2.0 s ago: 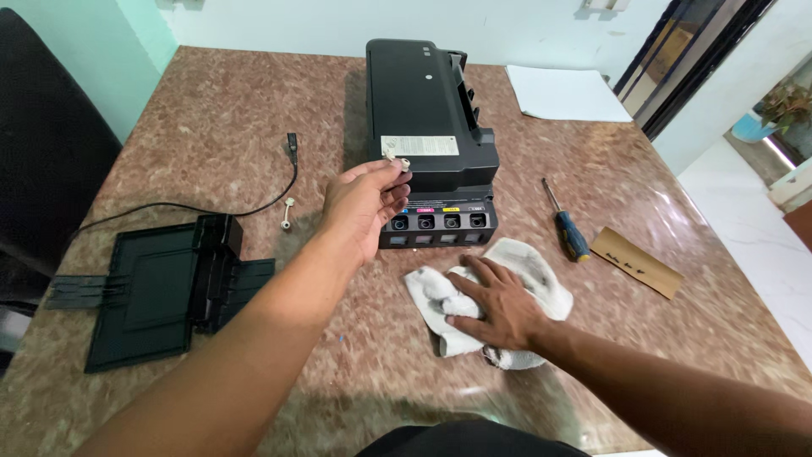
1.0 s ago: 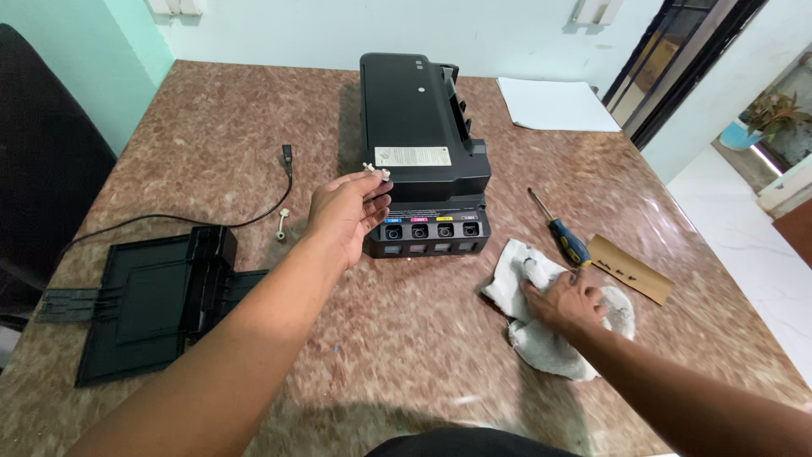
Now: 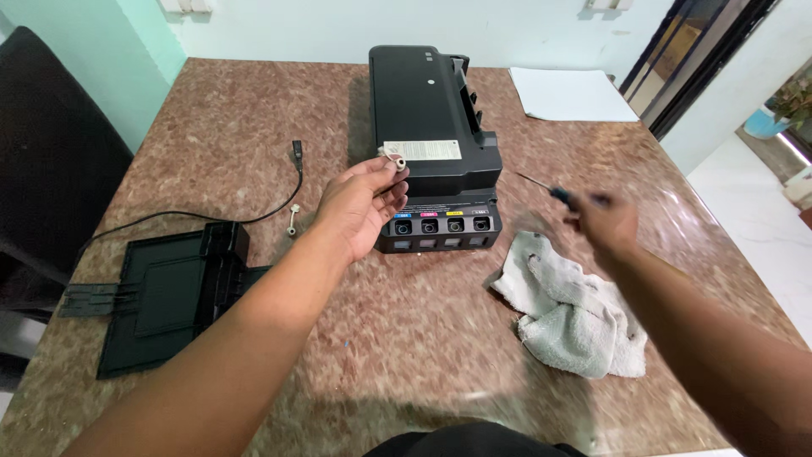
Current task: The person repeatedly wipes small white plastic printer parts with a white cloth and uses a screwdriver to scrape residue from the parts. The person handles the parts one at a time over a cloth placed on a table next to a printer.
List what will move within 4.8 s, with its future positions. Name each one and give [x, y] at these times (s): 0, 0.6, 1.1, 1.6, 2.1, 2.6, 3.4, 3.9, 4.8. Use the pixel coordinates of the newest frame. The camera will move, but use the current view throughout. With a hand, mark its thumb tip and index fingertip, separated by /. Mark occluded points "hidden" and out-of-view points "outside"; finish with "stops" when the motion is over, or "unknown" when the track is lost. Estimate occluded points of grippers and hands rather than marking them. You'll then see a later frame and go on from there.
blue and yellow screwdriver: [565, 197] [556, 118] [516, 132] [477, 158] [476, 181] [480, 170] [472, 161] [479, 179] [476, 150]
small white plastic cap with strap: [393, 157] [391, 153] [399, 145] [386, 148] [387, 150] [383, 189] [384, 180] [385, 159] [379, 160]
left hand: [390, 167]/[396, 162] [390, 160]/[394, 155] [397, 153]/[404, 150] [379, 159]/[383, 152] [382, 154]/[386, 147] [378, 188]/[379, 189] [385, 188]/[390, 186] [381, 166]/[383, 161] [385, 171]/[388, 168]
right hand: [574, 196]/[577, 198] [597, 102]/[598, 117] [541, 109]/[546, 116] [501, 175]/[503, 162] [514, 169]/[512, 186] [519, 151]/[519, 178] [488, 159]/[505, 159] [518, 167]/[525, 186] [507, 137]/[531, 157]

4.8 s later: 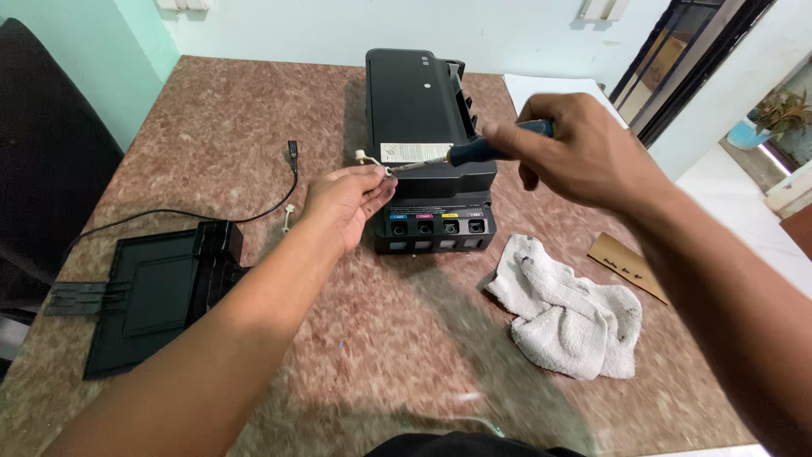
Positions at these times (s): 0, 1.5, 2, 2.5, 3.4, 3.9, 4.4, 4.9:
blue and yellow screwdriver: [469, 152] [463, 171] [462, 164] [460, 173] [456, 161] [473, 168] [465, 164] [467, 158]
left hand: [379, 173]/[382, 169] [374, 178]/[378, 175] [372, 182]/[373, 176] [358, 167]/[364, 165] [374, 176]/[376, 174] [370, 165]/[372, 161] stops
right hand: [500, 141]/[523, 161] [486, 191]/[502, 172] [474, 163]/[495, 172] [478, 164]/[492, 198] [479, 145]/[490, 156] [500, 149]/[498, 176] [491, 142]/[491, 163] [488, 135]/[490, 156]

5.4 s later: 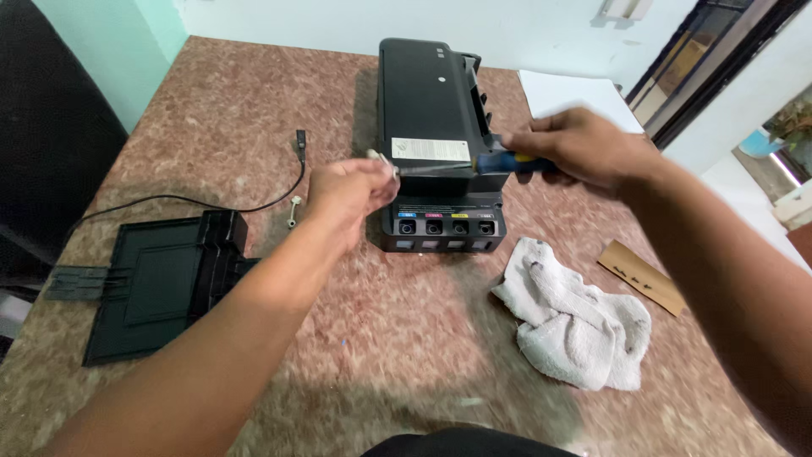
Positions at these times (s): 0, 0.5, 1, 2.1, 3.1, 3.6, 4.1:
blue and yellow screwdriver: [485, 164] [466, 168] [474, 163] [491, 159] [490, 155] [474, 151] [481, 148]
small white plastic cap with strap: [383, 161] [364, 141] [372, 150] [372, 153] [388, 154] [371, 127] [374, 131]
left hand: [389, 171]/[391, 170] [379, 155]/[375, 150] [376, 160]/[376, 155] [374, 159]/[377, 155] [390, 159]/[392, 160] [384, 138]/[384, 138] [378, 139]/[378, 135]
right hand: [502, 139]/[508, 165] [489, 158]/[491, 170] [503, 142]/[512, 170] [524, 139]/[521, 166] [519, 133]/[518, 149] [499, 136]/[495, 141] [508, 135]/[506, 156]

